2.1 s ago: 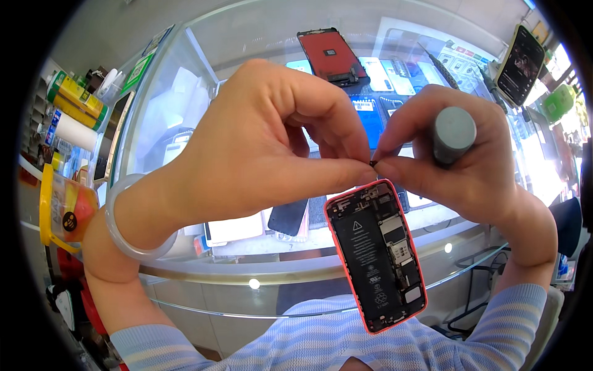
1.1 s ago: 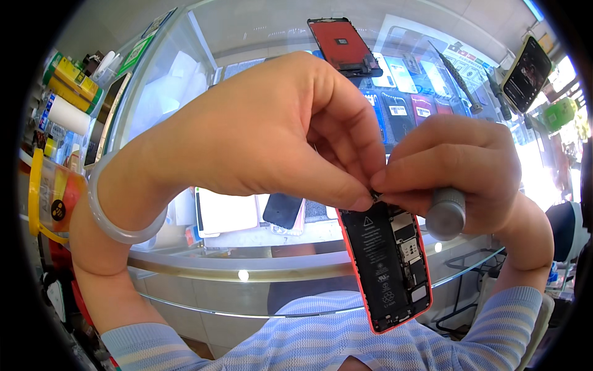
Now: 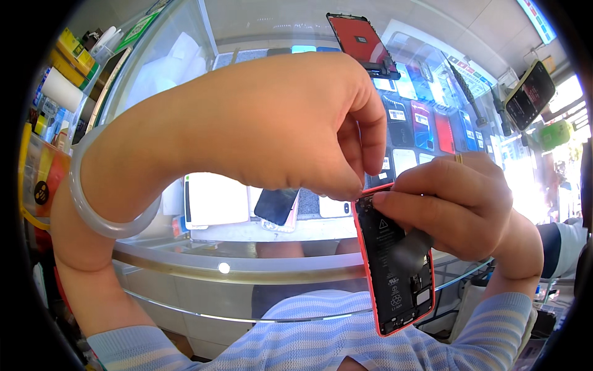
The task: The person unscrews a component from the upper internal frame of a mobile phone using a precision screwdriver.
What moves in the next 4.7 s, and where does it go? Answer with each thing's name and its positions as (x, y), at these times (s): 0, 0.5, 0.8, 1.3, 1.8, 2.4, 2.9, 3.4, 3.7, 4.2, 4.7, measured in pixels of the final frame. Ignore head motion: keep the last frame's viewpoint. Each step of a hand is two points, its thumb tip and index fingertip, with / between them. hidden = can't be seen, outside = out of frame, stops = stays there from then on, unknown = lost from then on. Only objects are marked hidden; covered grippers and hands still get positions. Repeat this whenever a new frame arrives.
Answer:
gray precision screwdriver: (412, 249) (405, 251) (407, 253) (408, 252) (438, 234) (471, 180) (464, 178) (459, 189) (426, 221) (409, 245) (408, 250)
opened pink phone body: (394, 261) (395, 261) (396, 261) (396, 262) (396, 261) (404, 258) (407, 259) (408, 259) (408, 259) (397, 261) (397, 261)
small metal bracket: hidden hidden hidden hidden (377, 195) (420, 180) (420, 180) (415, 166) hidden hidden hidden
left hand: (350, 195)/(352, 174) (350, 193)/(348, 173) (348, 194)/(349, 175) (346, 194)/(347, 175) (349, 195)/(349, 180) (362, 177)/(384, 172) (353, 176)/(377, 171) (367, 174)/(374, 168) (341, 193)/(346, 181) (340, 187)/(341, 181) (344, 188)/(341, 180)
right hand: (401, 223)/(387, 199) (404, 226)/(387, 194) (399, 228)/(382, 199) (398, 230)/(382, 200) (402, 214)/(396, 193) (418, 186)/(421, 165) (417, 186)/(422, 169) (406, 177)/(413, 156) (394, 198)/(393, 184) (393, 221)/(377, 195) (397, 220)/(379, 196)

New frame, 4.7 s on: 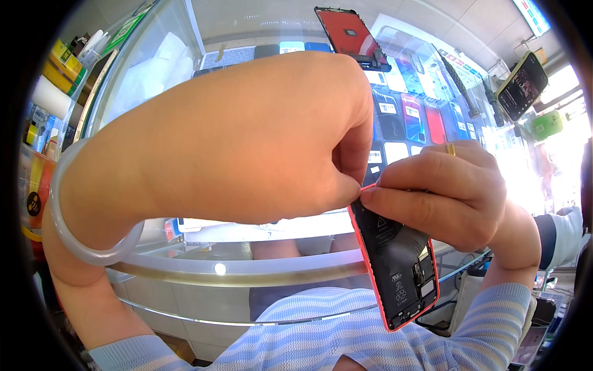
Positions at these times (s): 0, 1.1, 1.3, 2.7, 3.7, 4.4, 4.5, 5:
gray precision screwdriver: (406, 245) (408, 241) (409, 241) (414, 238) (495, 126) (410, 107) (411, 107) (469, 124)
left hand: (337, 184)/(334, 176) (305, 217)/(310, 204) (320, 212)/(289, 201) (257, 230)/(282, 214) (206, 232)/(250, 202) (231, 161)/(257, 128) (239, 154)/(263, 120) (315, 124)/(326, 93)
right hand: (393, 215)/(374, 191) (395, 215)/(382, 190) (395, 213)/(380, 188) (388, 215)/(375, 195) (504, 117)/(453, 104) (388, 125)/(373, 89) (390, 125)/(374, 90) (484, 144)/(448, 94)

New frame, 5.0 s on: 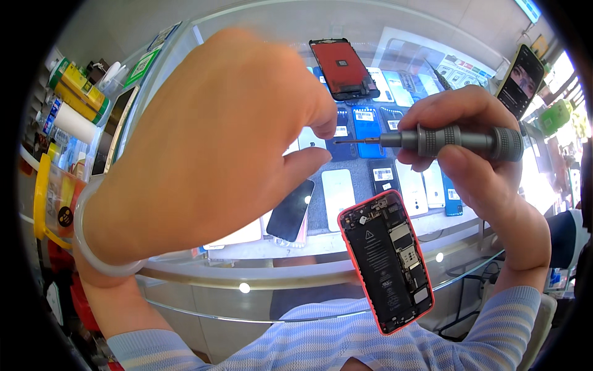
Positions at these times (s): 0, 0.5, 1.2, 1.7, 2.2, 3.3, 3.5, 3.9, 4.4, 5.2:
gray precision screwdriver: (435, 141) (444, 147) (445, 150) (437, 212) (407, 240) (393, 249) (393, 249) (389, 248) (387, 242) (426, 216)
left hand: (307, 156)/(311, 131) (317, 161)/(321, 140) (319, 162)/(319, 150) (307, 197)/(316, 182) (328, 211)/(334, 204) (330, 214)/(338, 205) (332, 213)/(338, 203) (331, 213)/(336, 204) (327, 214)/(335, 204) (325, 210)/(335, 205)
right hand: (446, 159)/(418, 116) (454, 162)/(425, 119) (452, 169)/(426, 125) (429, 242)/(422, 200) (417, 257)/(422, 253) (406, 247)/(409, 269) (407, 248)/(410, 271) (404, 248)/(407, 268) (402, 250)/(406, 265) (414, 241)/(406, 207)

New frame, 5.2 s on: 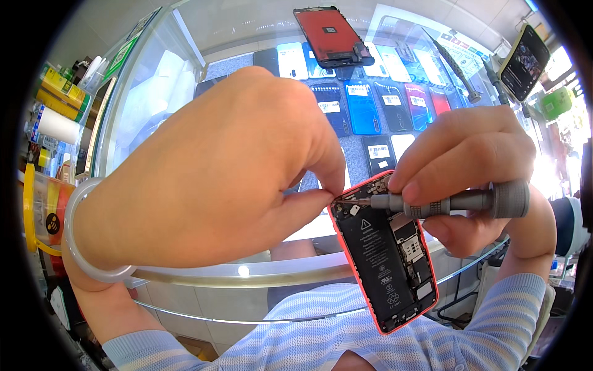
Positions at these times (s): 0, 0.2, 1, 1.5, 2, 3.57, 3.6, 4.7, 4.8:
gray precision screwdriver: (434, 203) (432, 202) (446, 188) (482, 188) (484, 187) (452, 221) (449, 219) (422, 248) (422, 248)
left hand: (313, 195)/(325, 189) (311, 198)/(322, 191) (317, 196)/(356, 183) (328, 216)/(356, 202) (334, 207)/(350, 200) (324, 199)/(344, 199) (328, 199)/(347, 198) (338, 205)/(362, 206) (339, 206)/(361, 206)
right hand: (418, 233)/(410, 193) (418, 233)/(409, 190) (450, 224)/(431, 175) (504, 241)/(482, 176) (504, 241)/(480, 175) (442, 258)/(450, 198) (436, 258)/(445, 198) (410, 288)/(431, 229) (411, 277)/(427, 231)

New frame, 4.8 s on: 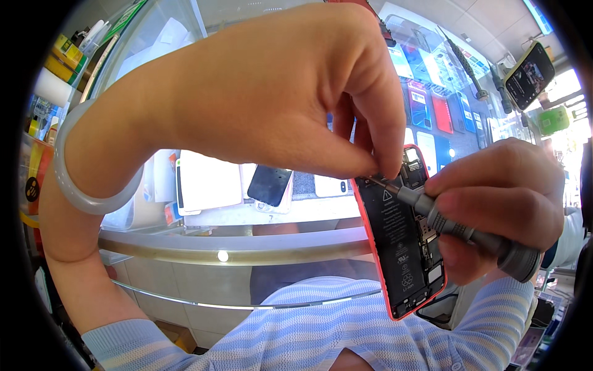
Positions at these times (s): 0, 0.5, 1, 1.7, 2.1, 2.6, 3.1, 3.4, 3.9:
gray precision screwdriver: (448, 222) (445, 220) (439, 226) (414, 212) (405, 215) (394, 217) (390, 217) (390, 217) (397, 210)
right hand: (434, 255)/(457, 203) (430, 235)/(449, 200) (425, 238)/(441, 202) (407, 251)/(431, 230) (416, 246)/(422, 255) (412, 236)/(408, 257) (408, 237)/(404, 262) (410, 237)/(405, 262) (414, 246)/(415, 247)

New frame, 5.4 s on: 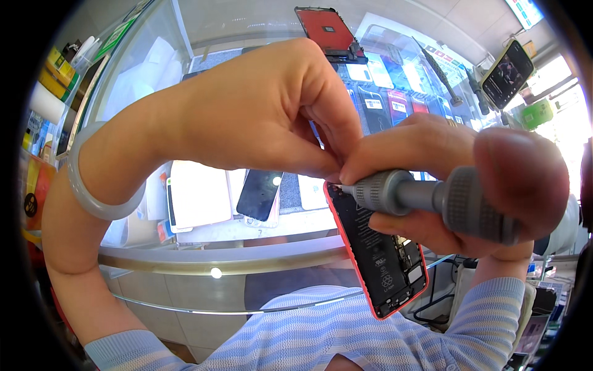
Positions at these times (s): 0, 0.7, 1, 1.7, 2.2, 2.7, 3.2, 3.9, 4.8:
gray precision screwdriver: (417, 196) (403, 188) (406, 169) (417, 176) (410, 162) (424, 189) (452, 158) (416, 215) (401, 242)
opened pink phone body: (376, 246) (377, 244) (377, 243) (376, 244) (377, 243) (376, 244) (340, 260) (339, 264) (338, 267)
left hand: (329, 177)/(352, 179) (323, 174)/(345, 173) (330, 176)/(353, 173) (333, 176)/(357, 175) (333, 174)/(358, 174) (337, 181)/(358, 178) (331, 176)/(361, 176) (328, 191)/(359, 162) (299, 248)/(326, 183)
right hand: (373, 220)/(362, 177) (358, 219)/(333, 145) (384, 205)/(370, 138) (388, 223)/(394, 95) (377, 247)/(498, 17) (393, 224)/(394, 160) (398, 203)/(519, 34) (372, 195)/(367, 178) (373, 216)/(361, 198)

